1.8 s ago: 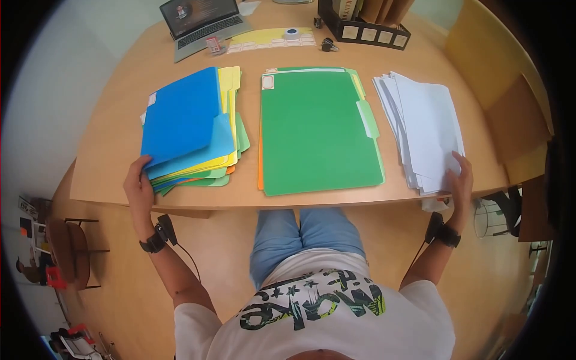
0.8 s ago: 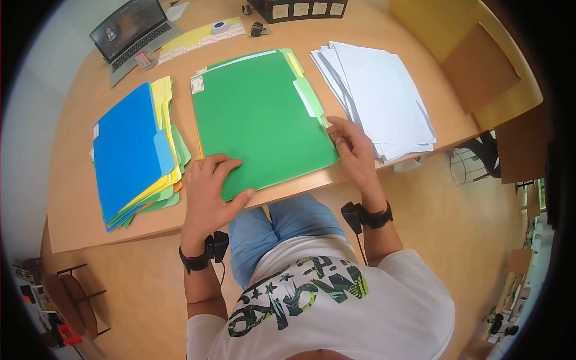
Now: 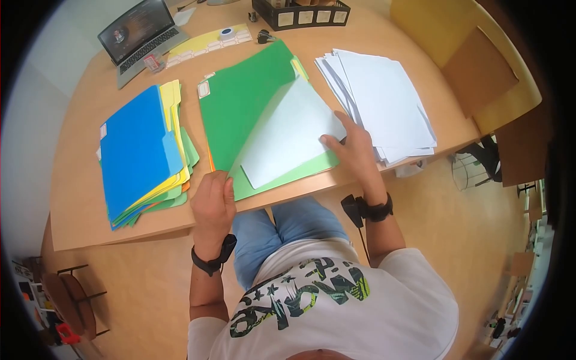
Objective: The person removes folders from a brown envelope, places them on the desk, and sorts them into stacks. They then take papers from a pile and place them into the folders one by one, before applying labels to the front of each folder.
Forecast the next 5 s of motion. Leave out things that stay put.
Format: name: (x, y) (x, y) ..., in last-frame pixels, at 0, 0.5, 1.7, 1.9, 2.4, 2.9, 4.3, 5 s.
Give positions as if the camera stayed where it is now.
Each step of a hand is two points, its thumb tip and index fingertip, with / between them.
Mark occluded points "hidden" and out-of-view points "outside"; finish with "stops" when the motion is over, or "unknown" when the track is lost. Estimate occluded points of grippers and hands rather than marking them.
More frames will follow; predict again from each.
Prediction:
green folder: (252, 117) (264, 122) (140, 150) (140, 150) (140, 150) (140, 150) hidden hidden
green folder: hidden hidden (264, 125) (264, 125) (265, 122) (265, 119) (171, 119) (138, 148)
white paper sheet: (292, 133) (365, 110) (380, 104) hidden hidden hidden hidden hidden
white paper sheet: hidden hidden hidden hidden hidden (294, 171) (379, 105) (378, 103)
left hand: (229, 181)/(226, 171) (234, 189)/(237, 163) (175, 204)/(165, 181) (256, 191)/(246, 164) (264, 187)/(249, 161) (244, 178)/(248, 159) (128, 188)/(126, 160) (139, 206)/(135, 183)
right hand: (325, 139)/(337, 116) (425, 123)/(423, 114) (347, 135)/(340, 128) (341, 140)/(335, 134) (342, 143)/(335, 136) (327, 147)/(334, 141) (427, 127)/(429, 125) (337, 141)/(334, 137)

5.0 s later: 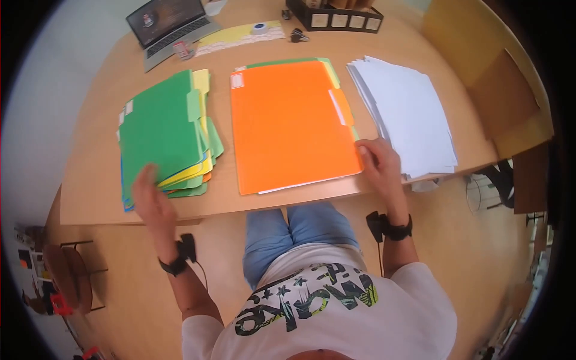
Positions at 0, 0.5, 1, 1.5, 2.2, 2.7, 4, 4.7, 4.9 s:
orange folder: (292, 126) (292, 126) (293, 120) (282, 109) (272, 102) (271, 103) (162, 128) stops
white paper sheet: hidden hidden (320, 161) (320, 161) (300, 142) (307, 141) (410, 115) hidden hidden
left hand: (157, 190)/(156, 167) (276, 185)/(263, 159) (265, 175)/(263, 158) (250, 171)/(250, 157) (251, 173)/(253, 158) (253, 171)/(255, 158) (125, 187)/(128, 173) (288, 179)/(273, 150) (292, 179)/(274, 148)
right hand: (364, 149)/(361, 144) (365, 150)/(361, 146) (366, 151)/(361, 145) (359, 148)/(360, 148) (320, 164)/(333, 140) (322, 116)/(333, 105) (408, 138)/(408, 123) (369, 153)/(363, 140) (366, 154)/(361, 142)

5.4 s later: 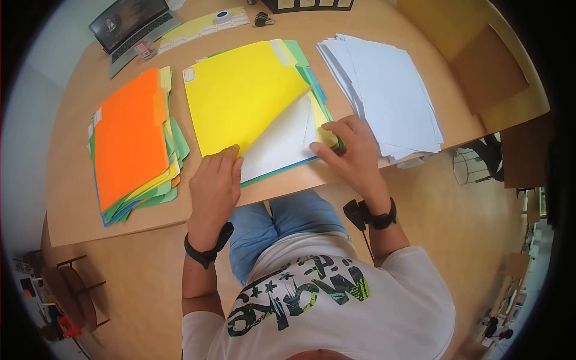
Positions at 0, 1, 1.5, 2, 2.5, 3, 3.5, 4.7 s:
yellow folder: (248, 103) (244, 106) (139, 126) (127, 138) (127, 138) (127, 138) (127, 138) hidden
green folder: hidden hidden (260, 110) (260, 110) (260, 110) (255, 102) (257, 98) (127, 145)
white paper sheet: (284, 142) (354, 93) (387, 91) (381, 107) hidden hidden hidden hidden
white paper sheet: hidden hidden hidden hidden hidden (279, 138) (337, 121) (387, 96)
left hand: (239, 160)/(236, 149) (192, 168)/(196, 141) (95, 186)/(92, 165) (176, 193)/(174, 166) (249, 167)/(233, 143) (228, 161)/(227, 147) (208, 170)/(211, 138) (208, 202)/(197, 174)
right hand: (316, 146)/(329, 131) (399, 103)/(401, 95) (434, 113)/(441, 104) (272, 343)/(246, 349) (349, 137)/(343, 128) (314, 138)/(326, 139) (376, 115)/(379, 108) (344, 134)/(333, 122)

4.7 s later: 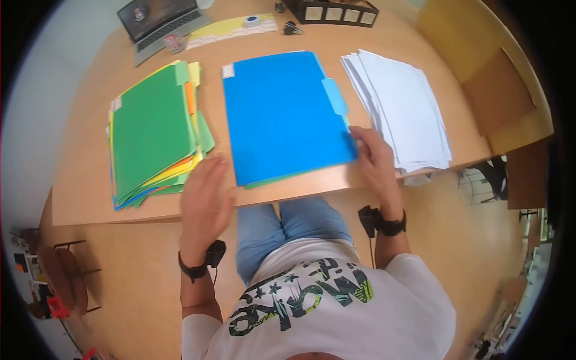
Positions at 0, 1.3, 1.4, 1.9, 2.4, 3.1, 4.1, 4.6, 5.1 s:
blue folder: (286, 117) (271, 99) (271, 97) (282, 98) (173, 118) (146, 130) stops
green folder: (284, 178) (284, 178) (284, 178) (284, 178) (284, 178) (284, 178) (294, 107) (283, 112) (262, 119)
white paper sheet: hidden (296, 125) (297, 124) (348, 113) (400, 108) (401, 110) hidden hidden hidden
white paper sheet: hidden hidden hidden hidden hidden hidden (313, 137) (370, 91) (400, 110)
left hand: (229, 192)/(223, 162) (240, 162)/(242, 145) (240, 164)/(241, 148) (229, 166)/(240, 139) (110, 160)/(109, 144) (155, 189)/(149, 162) (262, 163)/(260, 152) (247, 162)/(246, 150) (221, 171)/(216, 155)
right hand: (362, 141)/(353, 128) (328, 126)/(346, 114) (329, 122)/(343, 105) (379, 123)/(383, 96) (441, 133)/(445, 120) (364, 140)/(360, 125) (343, 140)/(353, 122) (426, 122)/(425, 108) (441, 145)/(442, 137)

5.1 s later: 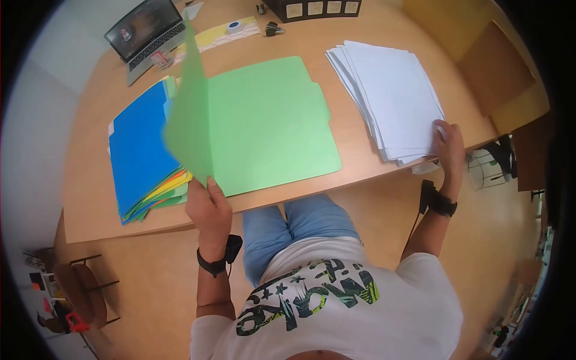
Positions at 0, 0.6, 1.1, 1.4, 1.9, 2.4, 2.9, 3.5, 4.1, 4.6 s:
green folder: (243, 126) (267, 130) (240, 138) (177, 122) (132, 158) (145, 149) (161, 152) (171, 131) (146, 100) (150, 99)
stack of colored folders: (148, 155) (148, 155) (148, 155) (148, 155) (148, 155) (152, 150) (170, 151) (174, 128) (145, 89) (144, 87)
left hand: (210, 181)/(204, 166) (252, 208)/(248, 183) (192, 179)/(201, 161) (125, 170)/(126, 149) (100, 206)/(97, 188) (111, 154)/(119, 157) (126, 156)/(132, 155) (125, 143)/(130, 133) (88, 142)/(75, 115) (34, 120)/(38, 106)
right hand: (440, 130)/(441, 121) (322, 176)/(325, 140) (336, 167)/(311, 137) (266, 150)/(238, 121) (177, 154)/(174, 122) (169, 131)/(182, 121) (194, 128)/(200, 123) (206, 100)/(211, 99) (204, 61)/(224, 17) (172, 50)/outside

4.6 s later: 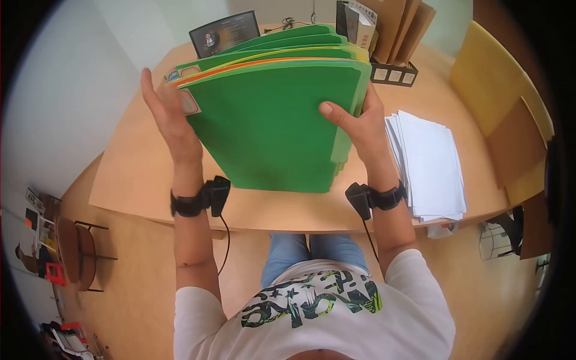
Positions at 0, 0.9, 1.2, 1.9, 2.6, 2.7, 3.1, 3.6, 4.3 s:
green folder: (279, 124) (279, 128) (272, 127) (267, 155) (245, 156) (248, 151) stops
stack of colored folders: (277, 113) (278, 121) (270, 117) (266, 159) (245, 159) (250, 154) stops
stack of white papers: (428, 165) (428, 165) (428, 165) (428, 165) (428, 165) (428, 165) (428, 165) (424, 167) (454, 123)
left hand: (167, 81)/(156, 69) (199, 136)/(202, 120) (215, 155)/(229, 148) (228, 169)/(225, 167) (207, 173)/(194, 155) (215, 172)/(194, 144) (397, 181)/(391, 173) (427, 164)/(420, 165) (445, 135)/(436, 125)
right hand: (322, 105)/(340, 69) (339, 120)/(351, 75) (312, 165)/(325, 136) (305, 183)/(309, 156) (280, 206)/(289, 171) (310, 211)/(318, 177) (475, 167)/(470, 179) (450, 169)/(446, 172) (481, 147)/(476, 131)

